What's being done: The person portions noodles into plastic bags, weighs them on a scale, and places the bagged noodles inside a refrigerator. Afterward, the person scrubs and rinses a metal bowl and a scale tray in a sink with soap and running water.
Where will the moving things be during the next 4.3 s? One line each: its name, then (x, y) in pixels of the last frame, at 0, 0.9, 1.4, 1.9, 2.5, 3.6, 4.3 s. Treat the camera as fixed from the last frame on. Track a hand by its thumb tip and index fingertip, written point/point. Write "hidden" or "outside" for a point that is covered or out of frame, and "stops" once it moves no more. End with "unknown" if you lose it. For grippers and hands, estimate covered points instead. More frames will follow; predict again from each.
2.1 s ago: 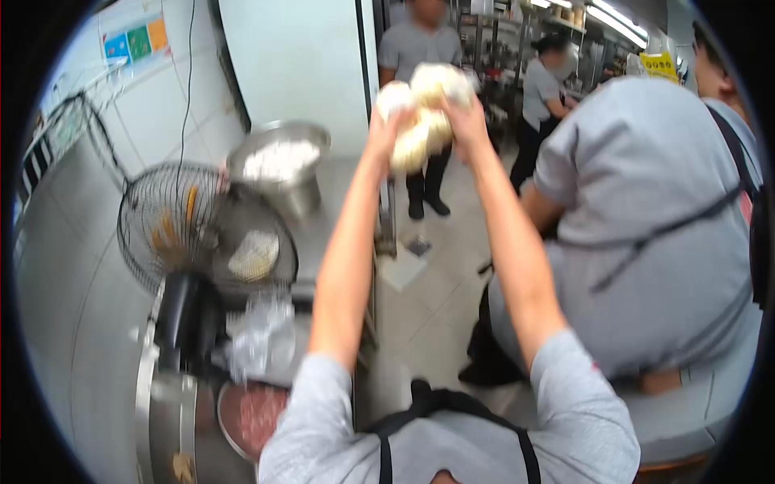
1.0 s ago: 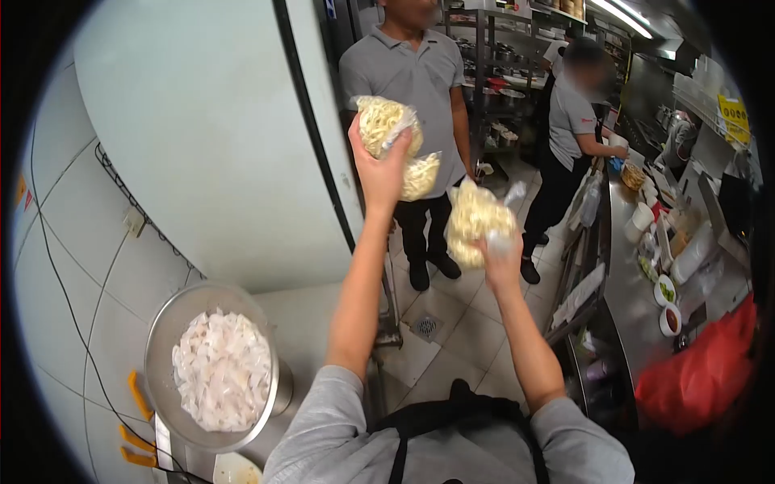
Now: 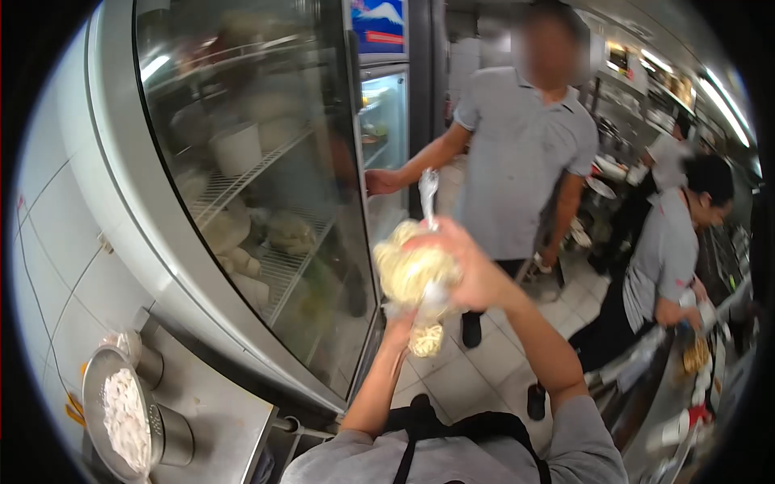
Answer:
bunch of bagged yellow noodles: (406, 328) (441, 267) (484, 299) (472, 252) (469, 216) outside (175, 36)
bunch of bagged yellow noodles: (414, 264) (376, 96) (360, 96) (363, 92) (408, 55) outside (198, 31)
glass refrigerator door: (260, 194) (260, 194) (260, 194) (309, 196) (330, 196) outside outside
right hand: (432, 291)/(412, 245) (386, 93)/(373, 91) (365, 88)/(350, 91) (369, 87)/(355, 87) (417, 49)/(399, 51) outside (190, 11)/(182, 19)

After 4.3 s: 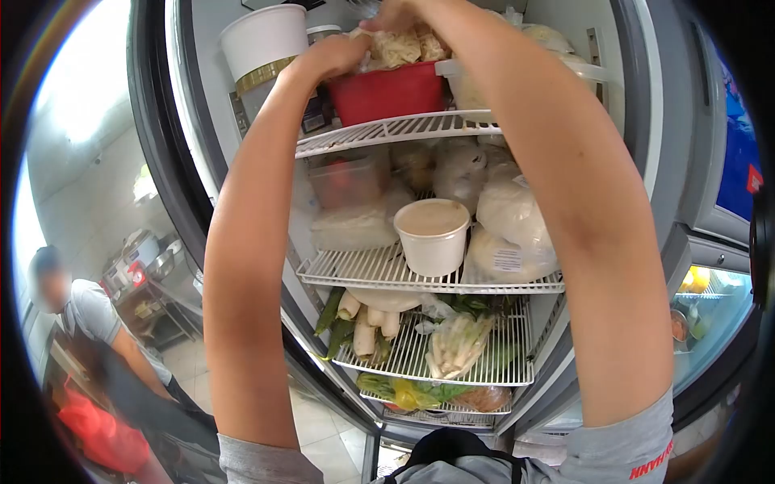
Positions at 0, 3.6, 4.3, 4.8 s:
left hand: (366, 39)/(347, 40) (218, 426)/(222, 418) (175, 327)/(174, 325) (147, 326)/(147, 327)
right hand: (372, 22)/(391, 25) (189, 353)/(200, 339) (187, 314)/(188, 314) (164, 291)/(165, 290)

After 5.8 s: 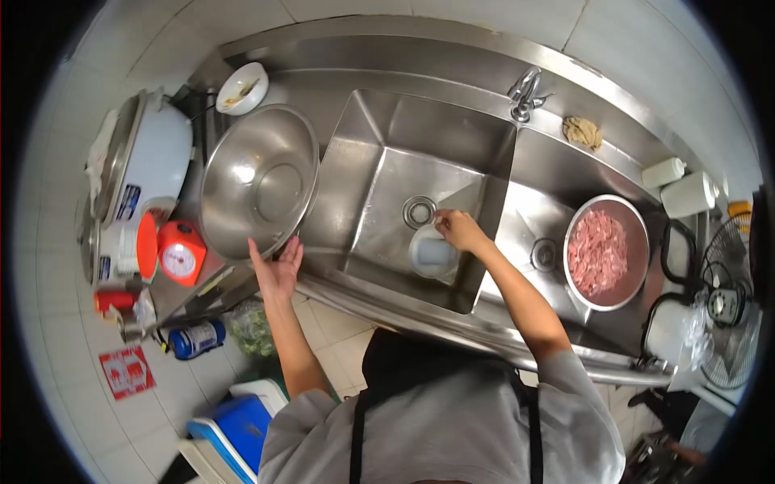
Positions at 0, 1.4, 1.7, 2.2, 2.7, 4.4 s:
large empty steel bowl: (259, 181) (266, 187) (271, 172) (271, 172) (271, 172) (416, 205)
plastic tub of green dish soap: (434, 252) (429, 228) (426, 230) (430, 231) (416, 137) (318, 71)
blue-green scrubbing sponge: (434, 252) (434, 252) (434, 252) (434, 252) (427, 146) hidden
left hand: (251, 240)/(279, 236) (264, 261)/(272, 245) (292, 236)/(312, 231) (414, 228)/(409, 222) (386, 142)/(394, 145) (297, 71)/(314, 89)
right hand: (444, 229)/(440, 221) (439, 245)/(444, 246) (438, 250)/(442, 246) (450, 241)/(453, 237) (459, 138)/(464, 141) (431, 247)/(437, 244)

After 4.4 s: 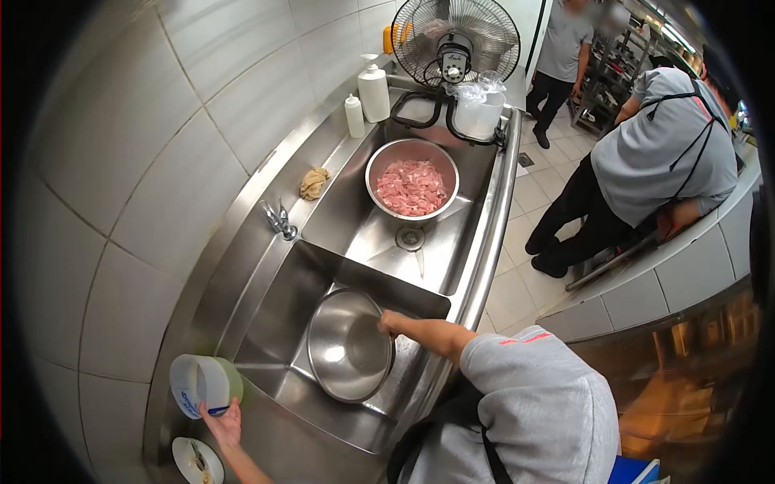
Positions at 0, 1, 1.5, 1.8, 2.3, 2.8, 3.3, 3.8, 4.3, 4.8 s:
large empty steel bowl: (350, 345) (346, 338) (346, 338) (346, 338) (346, 338) (355, 342) (342, 336) (336, 334) (336, 339) (345, 342)
blue-green scrubbing sponge: hidden hidden hidden hidden (264, 379) (383, 330) (359, 355) (344, 372) (352, 381) (366, 303)
left hand: (200, 401)/(221, 397) (213, 408)/(223, 396) (211, 411)/(223, 400) (207, 410)/(224, 400) (259, 377)/(264, 363) (348, 383)/(345, 389) (331, 373)/(324, 371) (316, 362)/(310, 359) (305, 356)/(301, 355) (316, 367)/(304, 360)
right hand: (390, 338)/(388, 332) (194, 396)/(186, 393) (241, 407)/(236, 401) (227, 403)/(223, 397) (271, 381)/(252, 377) (383, 348)/(373, 343) (356, 356)/(349, 354) (346, 373)/(338, 369) (358, 375)/(346, 369) (370, 313)/(358, 301)

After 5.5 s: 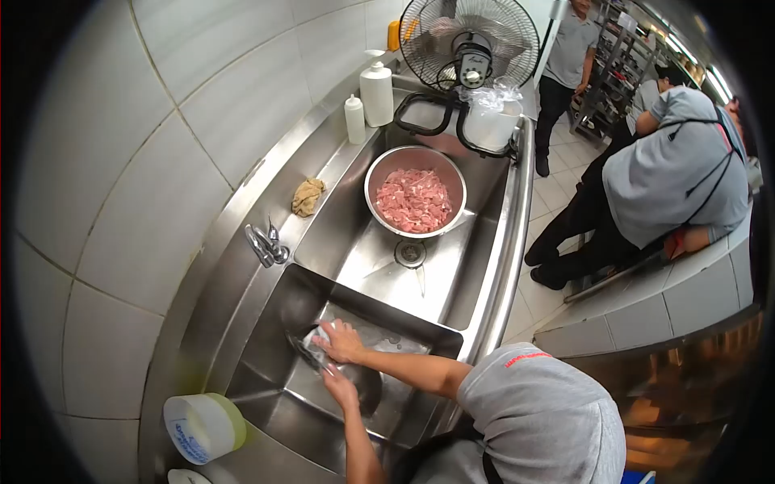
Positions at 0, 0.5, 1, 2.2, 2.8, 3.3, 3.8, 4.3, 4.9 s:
large empty steel bowl: (329, 369) (325, 385) (332, 408) (307, 417) (316, 392) (326, 364) (325, 349) (345, 352) (348, 337)
blue-green scrubbing sponge: (317, 339) (380, 343) (321, 407) (299, 392) (184, 428) (198, 425) stops
left hand: (331, 366)/(333, 364) (293, 432)/(311, 425) (292, 417)/(307, 411) (287, 424)/(306, 421) (312, 399)/(310, 391) (297, 358)/(300, 354) (315, 328)/(308, 330) (332, 332)/(332, 325) (340, 331)/(329, 332)
right hand: (321, 342)/(322, 327) (372, 334)/(369, 341) (329, 428)/(319, 421) (308, 415)/(296, 407) (182, 443)/(169, 434) (281, 245)/(270, 238) (287, 316)/(299, 322) (326, 332)/(325, 325) (315, 310)/(311, 318)

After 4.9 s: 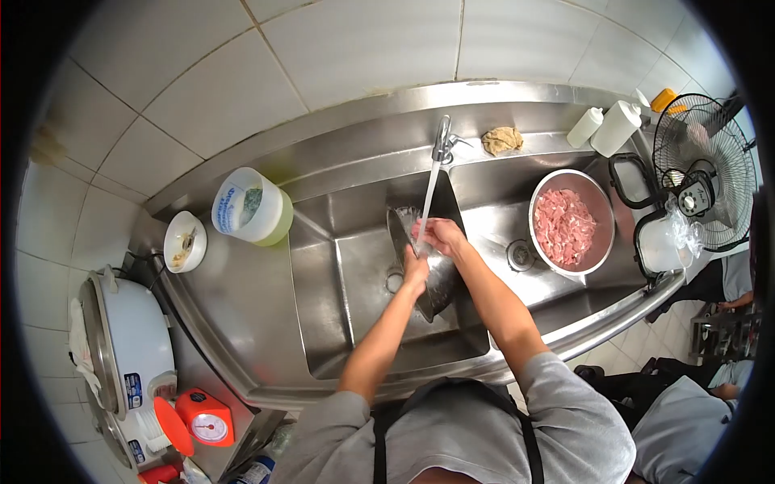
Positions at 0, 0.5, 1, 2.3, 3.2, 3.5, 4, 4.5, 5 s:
large empty steel bowl: (424, 261) (412, 286) (418, 278) (416, 268) (405, 293) (410, 287) (389, 280) (387, 274) (382, 269)
left hand: (424, 251)/(415, 242) (424, 288)/(433, 283) (414, 248)/(410, 242) (424, 251)/(412, 233) (431, 223)/(433, 221) (428, 257)/(423, 248) (415, 299)/(421, 285) (420, 333)/(424, 319) (360, 298)/(351, 279)
right hand: (426, 219)/(417, 221) (422, 255)/(424, 246) (423, 260)/(423, 266) (431, 247)/(429, 242) (426, 280)/(431, 266) (430, 289)/(425, 283) (431, 245)/(442, 239) (436, 253)/(436, 246) (403, 269)/(379, 259)

